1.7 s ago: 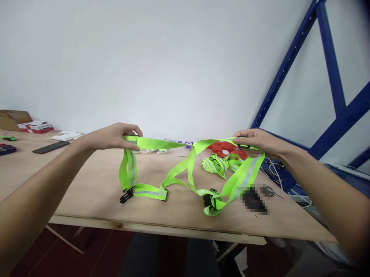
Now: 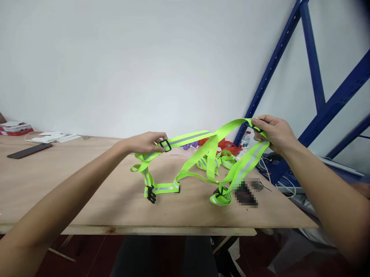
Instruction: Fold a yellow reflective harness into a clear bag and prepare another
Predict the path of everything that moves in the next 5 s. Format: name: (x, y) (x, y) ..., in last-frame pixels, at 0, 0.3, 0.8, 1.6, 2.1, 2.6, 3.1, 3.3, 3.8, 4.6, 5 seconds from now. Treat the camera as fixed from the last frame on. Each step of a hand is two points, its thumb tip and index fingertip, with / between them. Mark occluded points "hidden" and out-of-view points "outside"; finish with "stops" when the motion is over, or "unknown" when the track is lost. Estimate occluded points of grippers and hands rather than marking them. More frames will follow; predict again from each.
yellow reflective harness: (207, 151) (208, 144) (196, 141) (177, 169) (176, 165) (175, 163) (177, 169) stops
left hand: (167, 148)/(165, 147) (159, 136)/(154, 135) (159, 122)/(152, 133) (175, 136)/(172, 142) (184, 128)/(181, 134) (176, 118)/(174, 124) (170, 115)/(169, 122) (167, 112)/(167, 118) (169, 111)/(167, 119) (165, 110)/(162, 116) (164, 105)/(162, 113)
right hand: (247, 120)/(254, 124) (248, 114)/(255, 118) (232, 123)/(239, 126) (198, 162)/(201, 163) (157, 194)/(166, 175) (179, 186)/(178, 184) (192, 184)/(192, 176) (188, 190)/(188, 181) (188, 189)/(187, 184) (188, 191)/(189, 191) (175, 204)/(183, 182)

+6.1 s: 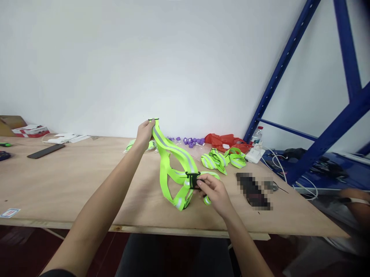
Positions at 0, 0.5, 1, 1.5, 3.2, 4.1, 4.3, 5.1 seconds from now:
yellow reflective harness: (178, 163) (184, 162) (183, 156) (181, 159) (157, 161) (183, 123) (184, 132) (177, 171)
left hand: (156, 120)/(154, 126) (155, 128)/(153, 131) (169, 102)/(168, 105) (188, 97)/(189, 100) (135, 95)/(127, 104) (123, 87)/(130, 86) (132, 86)/(141, 84) (184, 107)/(183, 99)
right hand: (197, 181)/(197, 182) (211, 175)/(208, 177) (204, 172)/(201, 171) (171, 196)/(169, 200) (181, 164)/(182, 162) (226, 92)/(230, 97) unknown

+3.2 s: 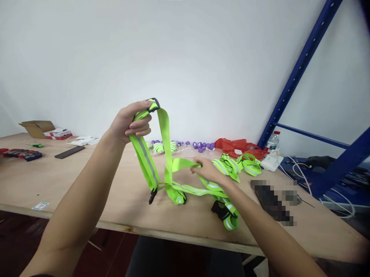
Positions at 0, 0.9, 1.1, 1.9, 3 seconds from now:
yellow reflective harness: (169, 165) (194, 129) (196, 138) (189, 177) (190, 189)
left hand: (150, 104)/(143, 112) (140, 96)/(146, 95) (148, 96)/(156, 94) (196, 114)/(195, 106) (187, 149)/(184, 149)
right hand: (191, 169)/(192, 167) (239, 99)/(243, 103) unknown

